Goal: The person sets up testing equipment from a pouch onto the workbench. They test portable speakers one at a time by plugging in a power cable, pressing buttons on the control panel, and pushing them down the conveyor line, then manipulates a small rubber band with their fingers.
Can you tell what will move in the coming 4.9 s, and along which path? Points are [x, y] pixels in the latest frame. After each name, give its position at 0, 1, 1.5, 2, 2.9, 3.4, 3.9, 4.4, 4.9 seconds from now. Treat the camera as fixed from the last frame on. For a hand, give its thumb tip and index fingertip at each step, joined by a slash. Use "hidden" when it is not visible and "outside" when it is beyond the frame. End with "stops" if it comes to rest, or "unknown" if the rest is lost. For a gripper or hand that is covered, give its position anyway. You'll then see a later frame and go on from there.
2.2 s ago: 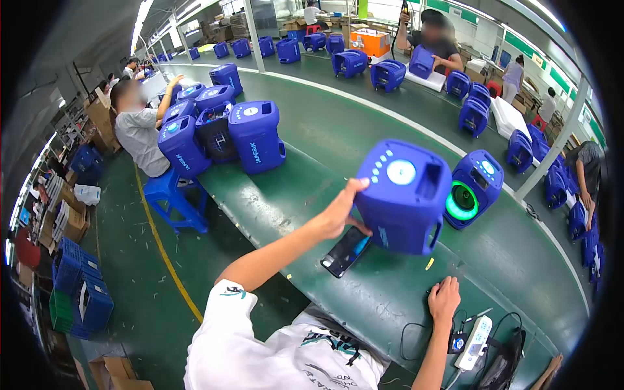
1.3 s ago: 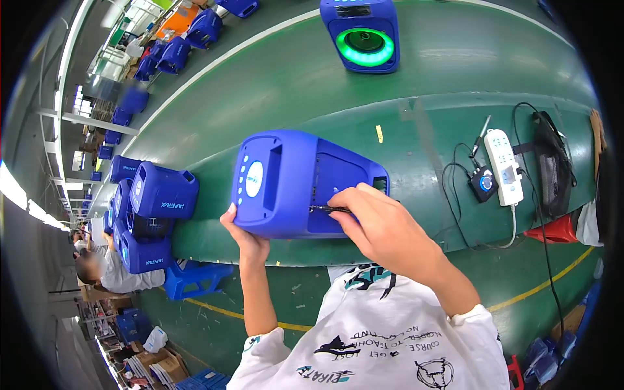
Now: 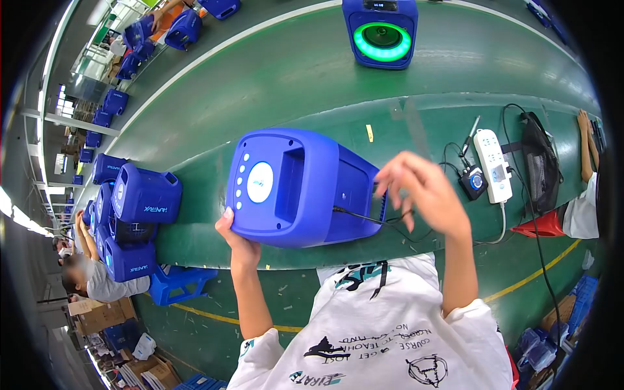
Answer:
blue portable speaker: [297, 188] [307, 189] [307, 188] [362, 196] [365, 195] [365, 195] [332, 199] [323, 196] [338, 191]
left hand: [219, 209]/[242, 192] [224, 210]/[252, 190] [230, 209]/[258, 191] [303, 220]/[305, 210] unknown
right hand: [388, 176]/[382, 173] [402, 159]/[404, 153] [401, 163]/[404, 159] [439, 156]/[431, 152] [415, 179]/[411, 170] [415, 184]/[415, 179] [401, 186]/[400, 180] [380, 188]/[380, 183] [403, 189]/[396, 186]

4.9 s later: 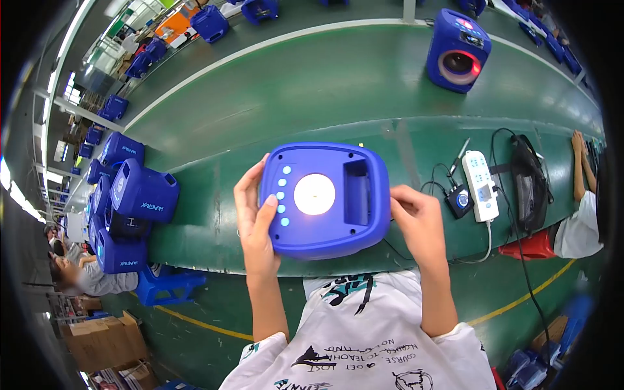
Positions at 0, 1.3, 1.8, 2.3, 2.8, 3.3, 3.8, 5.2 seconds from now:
blue portable speaker: [325, 200] [357, 202] [356, 201] [350, 194] [349, 193] [348, 194] [345, 192] [340, 194]
left hand: [276, 197]/[261, 164] [317, 239]/[308, 207] [314, 236]/[305, 210] [307, 227]/[304, 201] stops
right hand: [384, 199]/[378, 197] [409, 189]/[404, 183] [406, 192]/[403, 177] [398, 190]/[395, 178] stops

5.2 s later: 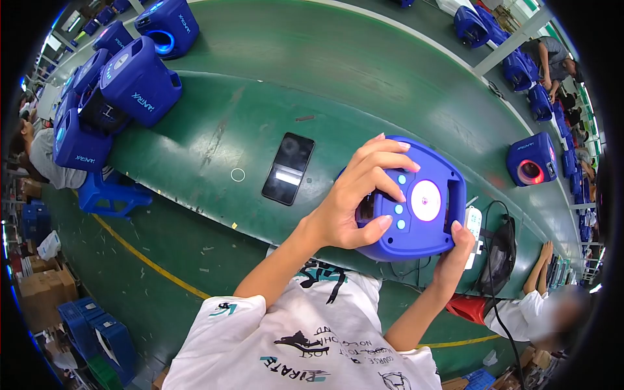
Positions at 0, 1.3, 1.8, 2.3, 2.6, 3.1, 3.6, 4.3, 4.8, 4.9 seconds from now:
blue portable speaker: [411, 200] [404, 189] [364, 153] [371, 38] [373, 39] [402, 57] stops
blue portable speaker: [168, 27] [168, 27] [168, 27] [168, 27] [168, 27] [168, 27] [205, 4] outside [479, 157] [457, 184]
thin black cable with plug: [403, 274] [394, 278] [404, 248] [442, 223] [407, 231] [404, 237] [404, 236] [404, 236] [410, 235] [416, 241]
left hand: [387, 220]/[395, 198] [377, 225]/[349, 192] [313, 143]/[329, 147] [398, 32]/[373, 38] [408, 27]/[363, 46] [272, 38]/[269, 52] outside/[191, 22] outside/[218, 9] [248, 81]/[279, 94] [258, 111]/[287, 124]
right hand: [457, 220]/[443, 207] [446, 204]/[443, 205] [419, 191]/[423, 196] [412, 179]/[417, 185] [413, 181]/[417, 187] [411, 180]/[417, 184] [411, 178]/[416, 182] [414, 178]/[419, 183] [447, 182]/[438, 193] [455, 189]/[444, 201]

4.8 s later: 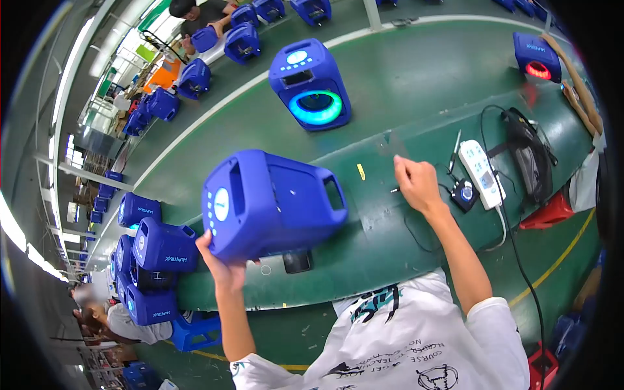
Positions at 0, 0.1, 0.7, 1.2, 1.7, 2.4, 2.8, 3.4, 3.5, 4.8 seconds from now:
blue portable speaker: [268, 207] [294, 221] [295, 237] [296, 236] [300, 235] [299, 233] [299, 234] [300, 234] stops
thin black cable with plug: [409, 226] [409, 232] [438, 230] [430, 242] [446, 238] [395, 274] stops
left hand: [201, 232]/[228, 219] [219, 241]/[247, 231] [229, 253]/[248, 239] [229, 252]/[251, 236] [232, 250]/[254, 235] [238, 253]/[262, 238] [234, 253]/[256, 237] [231, 252]/[252, 235] [231, 252]/[252, 234] [238, 252]/[259, 236]
right hand: [394, 164]/[399, 177] [392, 171]/[399, 184] [333, 254]/[335, 242] [331, 253]/[331, 244] [334, 251]/[336, 240] [381, 184]/[383, 179] [383, 188]/[389, 184] [379, 191]/[378, 186] [378, 191]/[376, 186] [344, 222]/[339, 217]

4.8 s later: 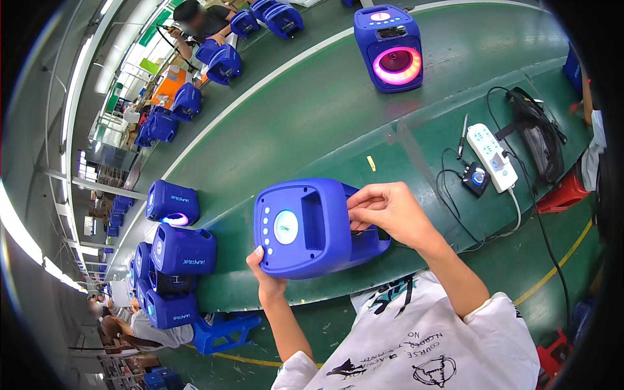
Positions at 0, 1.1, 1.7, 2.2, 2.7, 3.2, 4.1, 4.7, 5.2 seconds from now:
blue portable speaker: [314, 228] [331, 225] [338, 221] [340, 222] [353, 216] [344, 210] [337, 215] [338, 216] [336, 221]
left hand: [252, 248]/[273, 232] [276, 245]/[294, 234] [292, 244]/[304, 224] [293, 246]/[305, 228] [317, 239]/[322, 235] [320, 237]/[319, 238] [309, 266]/[315, 232] [323, 274]/[318, 233] [328, 277]/[318, 241]
right hand: [352, 211]/[347, 206] [373, 211]/[373, 208] [379, 209]/[376, 208] [394, 199]/[381, 208] [397, 211]/[393, 210] [398, 193]/[397, 189] [389, 189]/[391, 187] [381, 193]/[382, 192] [388, 181]/[384, 178]

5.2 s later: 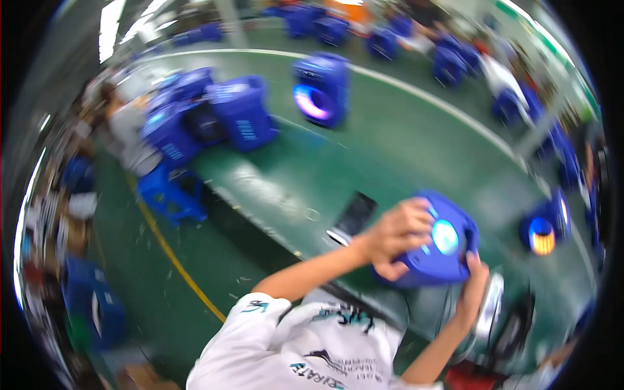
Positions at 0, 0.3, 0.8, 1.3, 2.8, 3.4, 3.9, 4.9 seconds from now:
blue portable speaker: [431, 240] [421, 254] [426, 250] [426, 248] [434, 255] [435, 254] [436, 253] [416, 244]
left hand: [405, 267]/[429, 241] [404, 275]/[425, 249] [407, 277]/[427, 249] [406, 276]/[427, 246] [409, 275]/[430, 247] [410, 274]/[430, 247] [416, 251]/[401, 220] [381, 225]/[383, 221]
right hand: [471, 253]/[461, 247] [474, 253]/[460, 255] [471, 251]/[460, 248] [473, 251]/[460, 249] [472, 253]/[457, 257] [473, 253]/[457, 259] [467, 259]/[458, 261] [467, 255]/[463, 259]

